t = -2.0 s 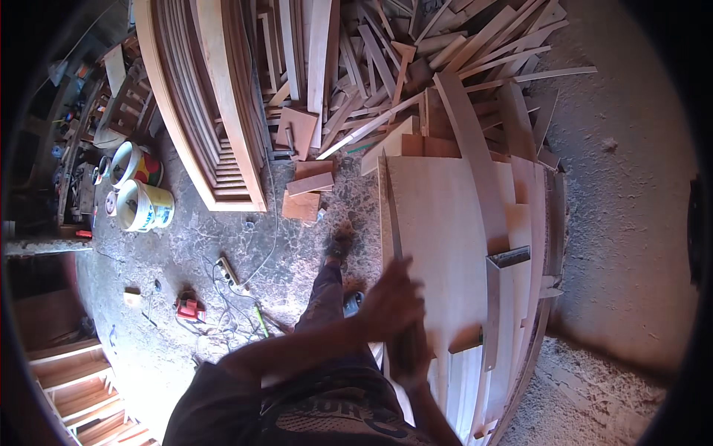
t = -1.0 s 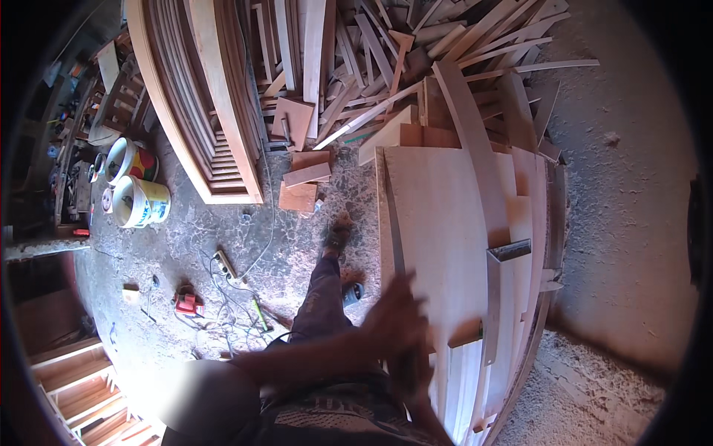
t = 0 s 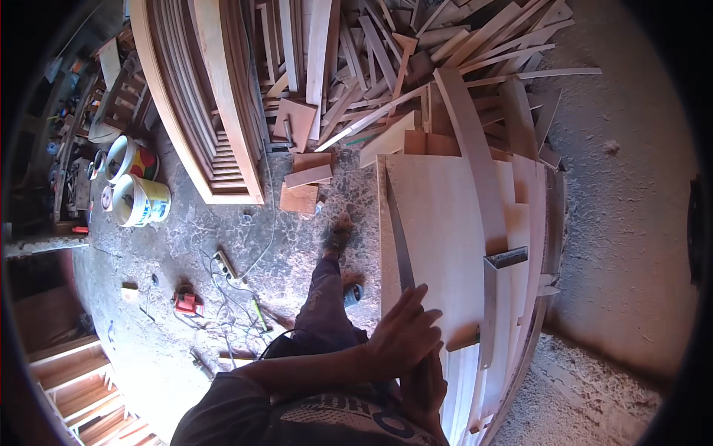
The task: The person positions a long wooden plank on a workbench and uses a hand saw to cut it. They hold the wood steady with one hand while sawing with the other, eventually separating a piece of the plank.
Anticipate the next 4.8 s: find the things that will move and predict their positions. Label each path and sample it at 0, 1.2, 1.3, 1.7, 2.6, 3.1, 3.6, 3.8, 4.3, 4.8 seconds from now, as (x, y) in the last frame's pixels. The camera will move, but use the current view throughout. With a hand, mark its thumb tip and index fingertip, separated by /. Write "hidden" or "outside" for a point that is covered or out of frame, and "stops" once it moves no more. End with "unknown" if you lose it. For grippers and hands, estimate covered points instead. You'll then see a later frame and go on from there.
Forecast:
hand saw with wooden handle: (409, 288) (405, 210) (390, 172) (384, 167) (430, 214) (392, 173) (383, 164) (399, 179) (386, 168) (393, 174)
left hand: (428, 327)/(431, 318) (386, 179)/(380, 187) (387, 178)/(381, 186) (389, 178)/(384, 186) (389, 183)/(383, 190) (392, 184)/(388, 193) (397, 183)/(392, 189) stops
right hand: (402, 352)/(425, 323) (428, 236)/(440, 231) (404, 181)/(417, 180) (406, 173)/(417, 162) (509, 253)/(509, 241) (424, 174)/(436, 170) (405, 155)/(419, 153) (450, 188)/(459, 178) (408, 158)/(424, 157) (419, 156)/(434, 162)

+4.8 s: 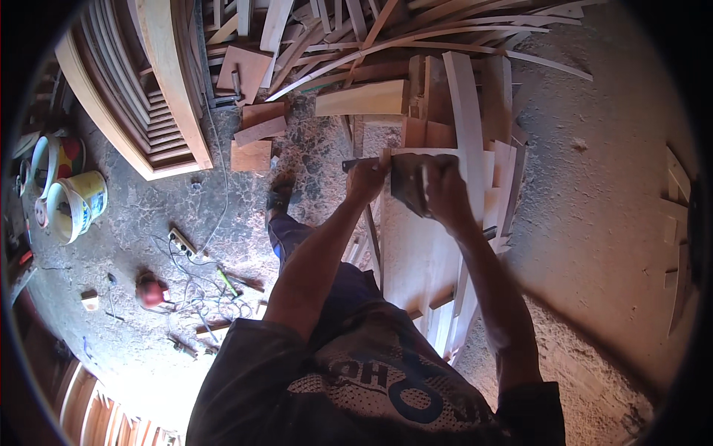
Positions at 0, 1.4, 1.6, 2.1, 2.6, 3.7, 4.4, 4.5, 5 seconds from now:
hand saw with wooden handle: (404, 178) (399, 173) (443, 147) (527, 197) (470, 261) (427, 243) (415, 254) (417, 254) (404, 248)
left hand: (390, 165)/(381, 167) (388, 161)/(376, 168) (382, 186)/(363, 178) (397, 260)/(415, 240) (365, 189)/(368, 191) (385, 194)/(391, 200) (387, 188)/(391, 194) stops
right hand: (437, 169)/(444, 170) (425, 169)/(432, 163) (490, 192)/(500, 170) (533, 290)/(548, 258) (488, 303)/(501, 276) (493, 303)/(477, 254) (482, 304)/(459, 266) (482, 303)/(460, 263) (472, 294)/(446, 255)

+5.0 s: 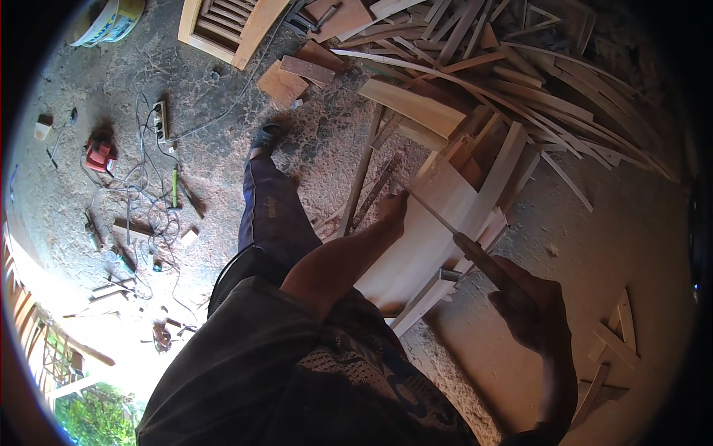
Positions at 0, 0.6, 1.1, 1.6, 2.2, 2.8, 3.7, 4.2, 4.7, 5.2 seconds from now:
hand saw with wooden handle: (459, 237) (465, 250) (460, 244) (458, 243) (438, 221) (456, 241) (427, 209) (430, 208) (437, 217) (440, 218)
right hand: (495, 303)/(498, 259) (501, 308)/(496, 269) (492, 299)/(484, 259) (488, 299)/(478, 258) (468, 269)/(460, 233) (482, 293)/(474, 253) (441, 246)/(434, 210) (446, 247)/(439, 208) (462, 259)/(454, 224) (457, 264)/(452, 228)

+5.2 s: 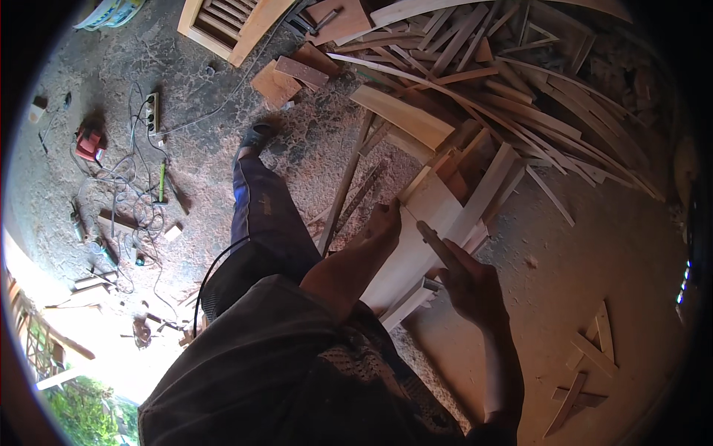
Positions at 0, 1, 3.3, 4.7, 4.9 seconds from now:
hand saw with wooden handle: (423, 229) (533, 286) (472, 240) stops
long narrow wooden plank: hidden (395, 384) (290, 356) (312, 309) (310, 313)
left hand: (395, 204)/(388, 214) (396, 206)/(388, 200) (389, 183)/(366, 178) (332, 259)/(357, 281) (328, 272)/(359, 282)
right hand: (438, 272)/(435, 239) (485, 363)/(506, 344) (284, 351)/(308, 349) (279, 327)/(317, 341) (283, 346)/(286, 367)

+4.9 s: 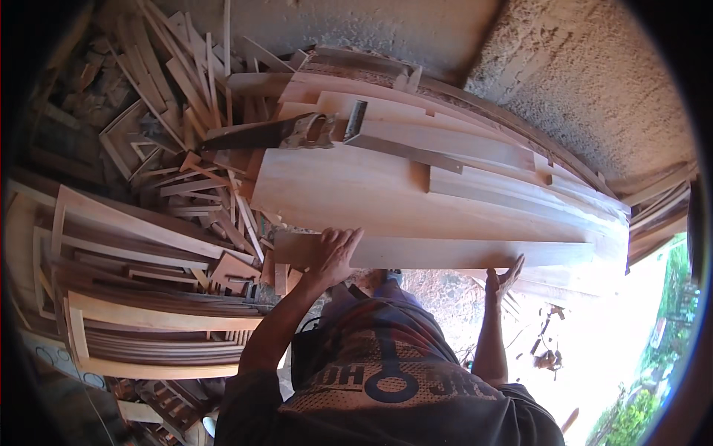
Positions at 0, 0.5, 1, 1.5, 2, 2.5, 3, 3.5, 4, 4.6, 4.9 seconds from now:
long narrow wooden plank: (429, 252) (401, 259) (277, 254) (159, 269) (122, 232) (128, 190) (157, 151) (162, 150) (164, 143) stops
left hand: (360, 262)/(361, 230) (286, 258)/(285, 229) (197, 263)/(212, 224) (88, 280)/(97, 248) (113, 239)/(106, 238) (143, 201)/(125, 199) (171, 176)/(153, 171) (179, 172)/(163, 172) (186, 166)/(166, 163) (182, 164)/(163, 163) (184, 170)/(168, 165)
right hand: (490, 263)/(523, 253) (523, 268)/(512, 254) (467, 288)/(449, 268) (362, 288)/(352, 295) (372, 280)/(373, 282) (408, 227)/(420, 213) (402, 224)/(423, 206) (404, 222)/(426, 204) unknown

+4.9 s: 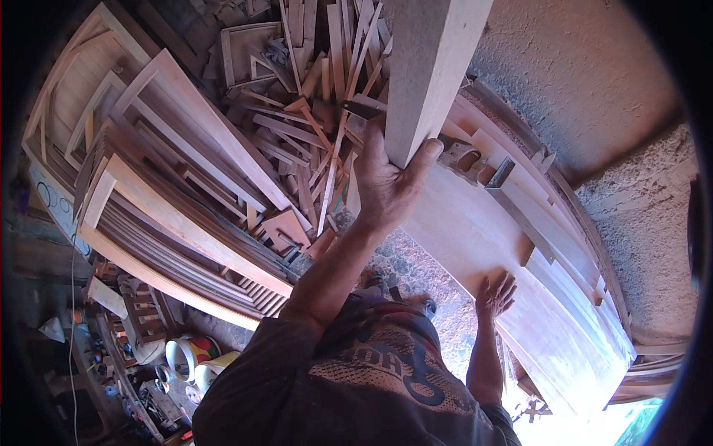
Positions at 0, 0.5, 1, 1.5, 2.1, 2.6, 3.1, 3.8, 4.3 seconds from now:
long narrow wooden plank: (426, 95) (448, 110) (427, 105) (406, 82) (394, 63) (397, 66) (381, 68) (385, 117) (407, 175)
left hand: (435, 143)/(407, 120) (450, 165)/(423, 130) (447, 156)/(415, 129) (427, 153)/(397, 122) (424, 149)/(391, 116) (426, 149)/(393, 114) (413, 148)/(386, 119) (396, 196)/(387, 184) (391, 226)/(387, 213)

